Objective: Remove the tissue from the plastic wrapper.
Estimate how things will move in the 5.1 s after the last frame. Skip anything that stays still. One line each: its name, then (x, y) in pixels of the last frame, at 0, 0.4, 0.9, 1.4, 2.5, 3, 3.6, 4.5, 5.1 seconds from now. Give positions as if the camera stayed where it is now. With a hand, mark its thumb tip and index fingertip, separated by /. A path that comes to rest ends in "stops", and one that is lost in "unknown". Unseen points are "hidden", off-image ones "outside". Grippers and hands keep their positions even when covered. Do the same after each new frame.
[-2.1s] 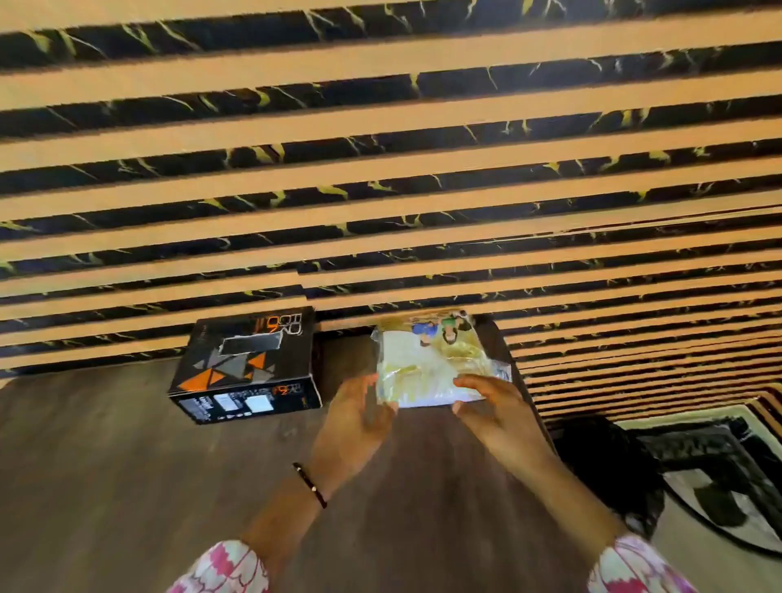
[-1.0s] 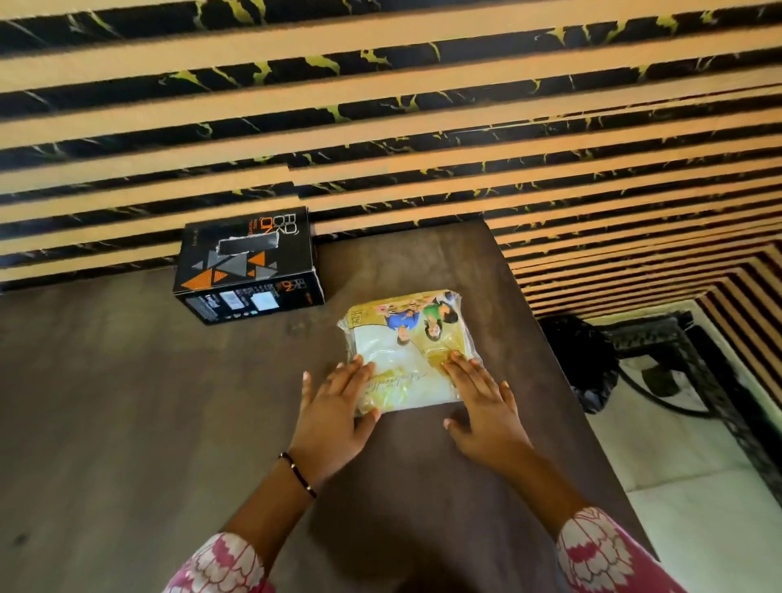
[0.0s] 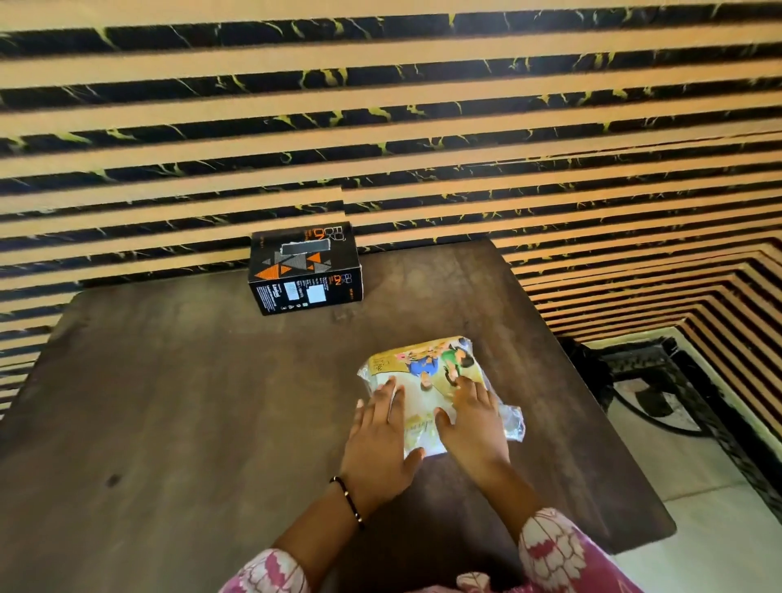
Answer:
clear and yellow printed plastic wrapper: (428, 389) (431, 382) (438, 368) (436, 367) (457, 382) (459, 373) (456, 367) (479, 401) (458, 409)
stack of white tissues with orange border: (423, 399) (422, 394) (424, 377) (420, 377) (429, 380) (431, 369) (429, 365) (448, 397) (468, 409)
left hand: (423, 440)/(399, 379) (427, 429)/(408, 374) (437, 409)/(412, 359) (437, 409)/(412, 363) (478, 434)/(475, 431) (500, 405)/(500, 406) (507, 402)/(507, 400) (412, 368)/(398, 361) (382, 415)/(375, 421)
right hand: (437, 405)/(456, 375) (447, 382)/(447, 392) (459, 368)/(456, 366) (445, 369)/(443, 369) (506, 432)/(507, 441) (483, 430)/(466, 422) (475, 421)/(462, 407) (483, 387)/(469, 381) (515, 414)/(505, 380)

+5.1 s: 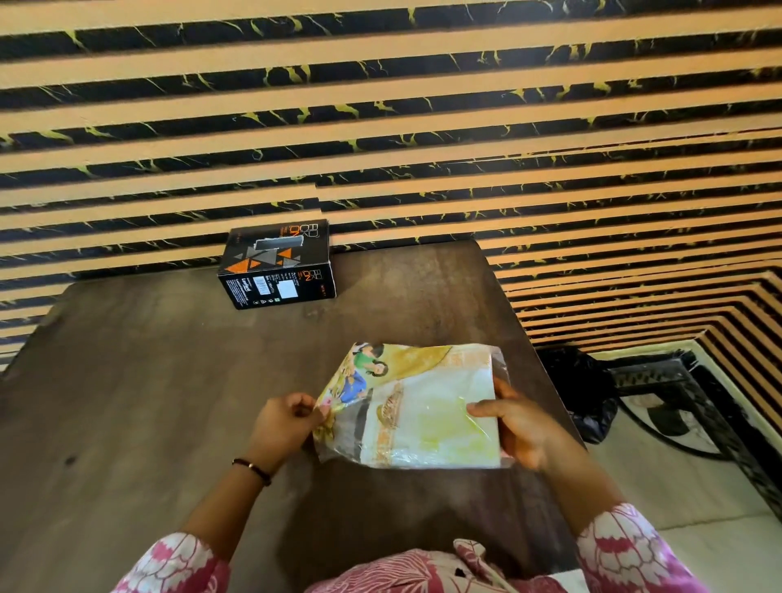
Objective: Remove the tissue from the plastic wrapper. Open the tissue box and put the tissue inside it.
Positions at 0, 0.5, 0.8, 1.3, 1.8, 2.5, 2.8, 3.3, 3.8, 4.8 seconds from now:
clear and yellow printed plastic wrapper: (403, 406) (398, 411) (361, 411) (335, 401) (323, 408) (256, 428) (136, 453) (78, 451) (39, 468) (39, 468)
stack of white tissues with orange border: (430, 410) (446, 414) (485, 373) (510, 377) (483, 383) stops
left hand: (332, 410)/(323, 415) (395, 473)/(377, 377) (379, 453)/(333, 393) (362, 427)/(334, 399) (342, 415)/(327, 379) (232, 476)/(213, 436) (79, 496)/(72, 462) outside/(11, 447) (101, 371)/(115, 357) (224, 304)/(221, 279)
right hand: (465, 415)/(460, 380) (466, 412)/(460, 374) (515, 387)/(513, 350) (505, 401)/(522, 385) (461, 422)/(462, 443) (250, 478)/(280, 429) (112, 503)/(158, 453) (35, 491)/(73, 436) (186, 375)/(199, 349) (291, 300)/(315, 269)

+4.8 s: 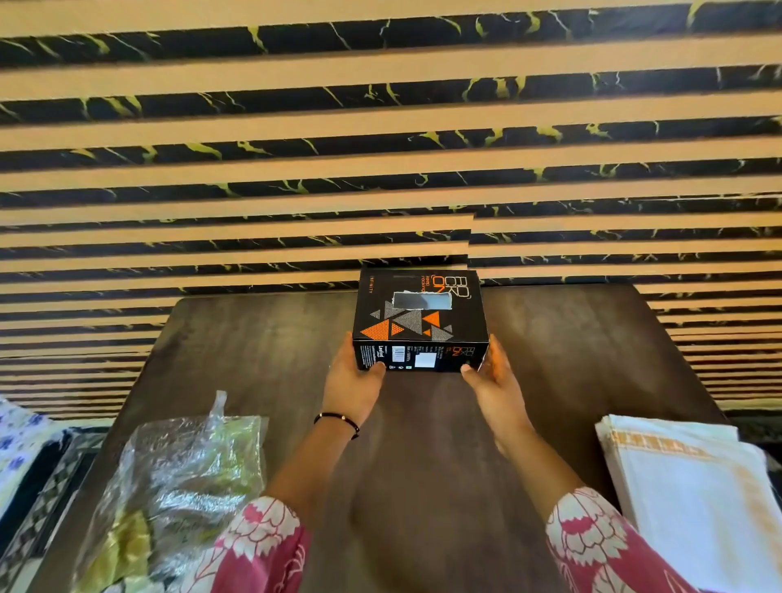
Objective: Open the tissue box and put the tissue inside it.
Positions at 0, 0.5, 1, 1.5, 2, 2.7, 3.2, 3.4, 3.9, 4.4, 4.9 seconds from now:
black tissue box with orange triangles: (420, 319) (428, 441) (432, 478) (435, 516) (435, 514) (437, 516) (442, 524) (443, 525) (439, 524) (431, 524) (427, 525)
left hand: (381, 363)/(375, 330) (369, 532)/(336, 469) (454, 469)/(425, 408) (469, 523)/(436, 445) (469, 513)/(437, 443) (471, 520)/(447, 474) (471, 518)/(438, 457) (469, 518)/(444, 459) (469, 517)/(442, 453) outside/(505, 477) outside/(504, 477)
right hand: (459, 365)/(484, 326) (494, 542)/(516, 477) (506, 495)/(520, 453) (515, 494)/(516, 448) (528, 442)/(519, 436) (526, 536)/(512, 512) outside (541, 530)/(534, 547) outside/(524, 545) (526, 573)/(504, 549) (514, 442)/(492, 437)

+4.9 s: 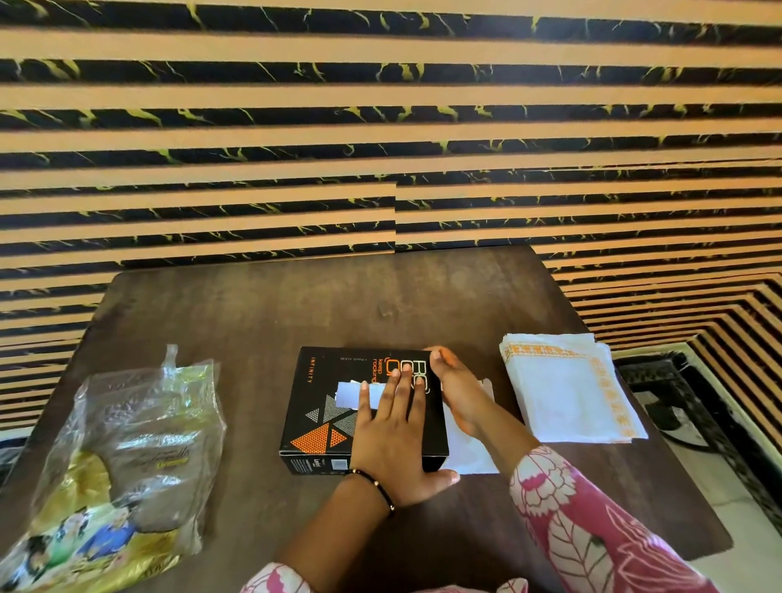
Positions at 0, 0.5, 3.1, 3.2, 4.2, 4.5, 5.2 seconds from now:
stack of white tissues with orange border: (571, 388) (571, 388) (509, 393) (538, 400) (521, 389) (519, 385) (475, 399)
left hand: (461, 464)/(424, 373) (459, 441)/(422, 358) (472, 361)/(467, 363) (531, 372)/(527, 363) (505, 376)/(492, 360) (478, 407)/(422, 357) (477, 419)/(423, 364)
right hand: (432, 351)/(417, 354) (427, 336)/(416, 340) (695, 354)/(630, 335) (665, 350)/(594, 363) (609, 410)/(555, 372) (571, 388)/(565, 375) (516, 371)/(503, 370)

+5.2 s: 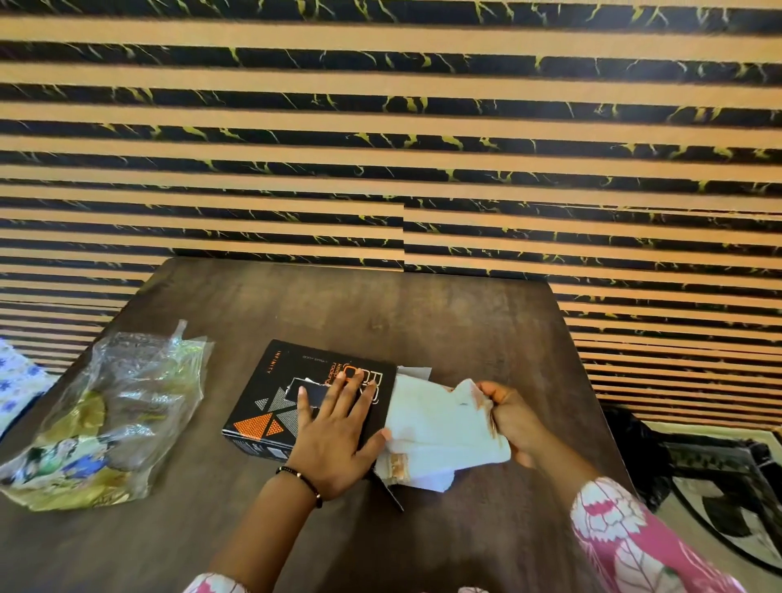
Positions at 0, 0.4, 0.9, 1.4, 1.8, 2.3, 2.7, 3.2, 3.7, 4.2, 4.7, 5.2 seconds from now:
stack of white tissues with orange border: (440, 425) (422, 430) (424, 434) (422, 432) (414, 429) (420, 431) (421, 428) (410, 426) (397, 411) hidden hidden hidden
left hand: (390, 430)/(372, 373) (397, 443)/(372, 372) (394, 447)/(372, 374) (393, 443)/(371, 372) (393, 442)/(370, 372) (390, 444)/(371, 372) (392, 441)/(371, 371) (389, 447)/(369, 388) (391, 442)/(367, 400) (379, 437)/(368, 409) (398, 477)/(406, 389) (394, 455)/(407, 401)
right hand: (472, 400)/(456, 396) (439, 434)/(437, 404) (444, 388)/(452, 423) (432, 410)/(449, 412) (425, 398)/(429, 372) (383, 418)/(374, 406) (438, 449)/(456, 421) (426, 437)/(433, 424) (389, 446)/(389, 427) (398, 412)/(374, 426) (446, 446)/(402, 443) (448, 383)/(425, 384)

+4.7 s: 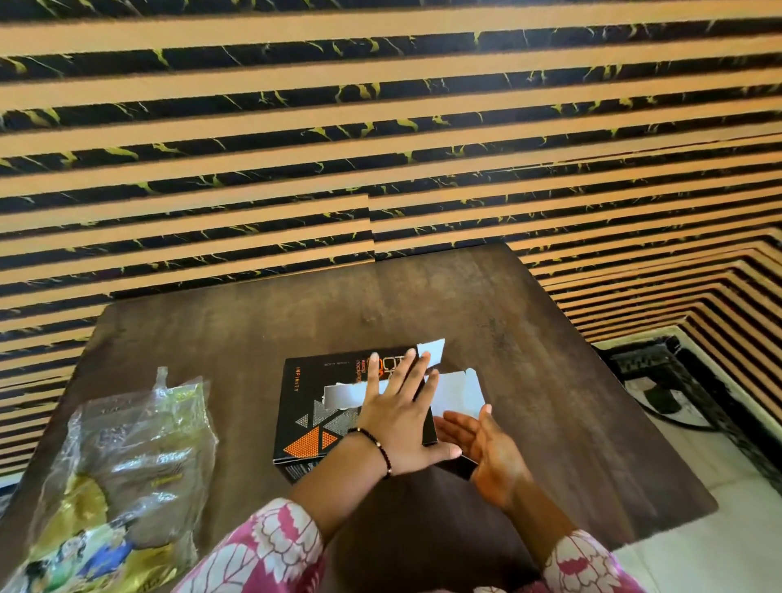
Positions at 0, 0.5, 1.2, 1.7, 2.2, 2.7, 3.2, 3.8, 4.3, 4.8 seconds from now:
black tissue box with orange triangles: (354, 413) (350, 413) (349, 412) (350, 411) (349, 410) (350, 411) (348, 412) (347, 379) (333, 293) (323, 264)
left hand: (461, 445)/(436, 366) (447, 428)/(436, 377) (448, 418)/(432, 359) (447, 412)/(434, 361) (437, 400)/(429, 357) (431, 391)/(419, 350) (428, 383)/(417, 344) (333, 384)/(313, 351) (323, 296)/(304, 276) (312, 262)/(295, 242)
right hand: (483, 406)/(440, 417) (470, 349)/(446, 357) (453, 378)/(424, 388) (488, 398)/(490, 385) (452, 403)/(441, 384) (424, 397)/(411, 373) (418, 404)/(412, 379) (377, 371)/(395, 354) (355, 288)/(367, 265) (344, 258)/(353, 236)

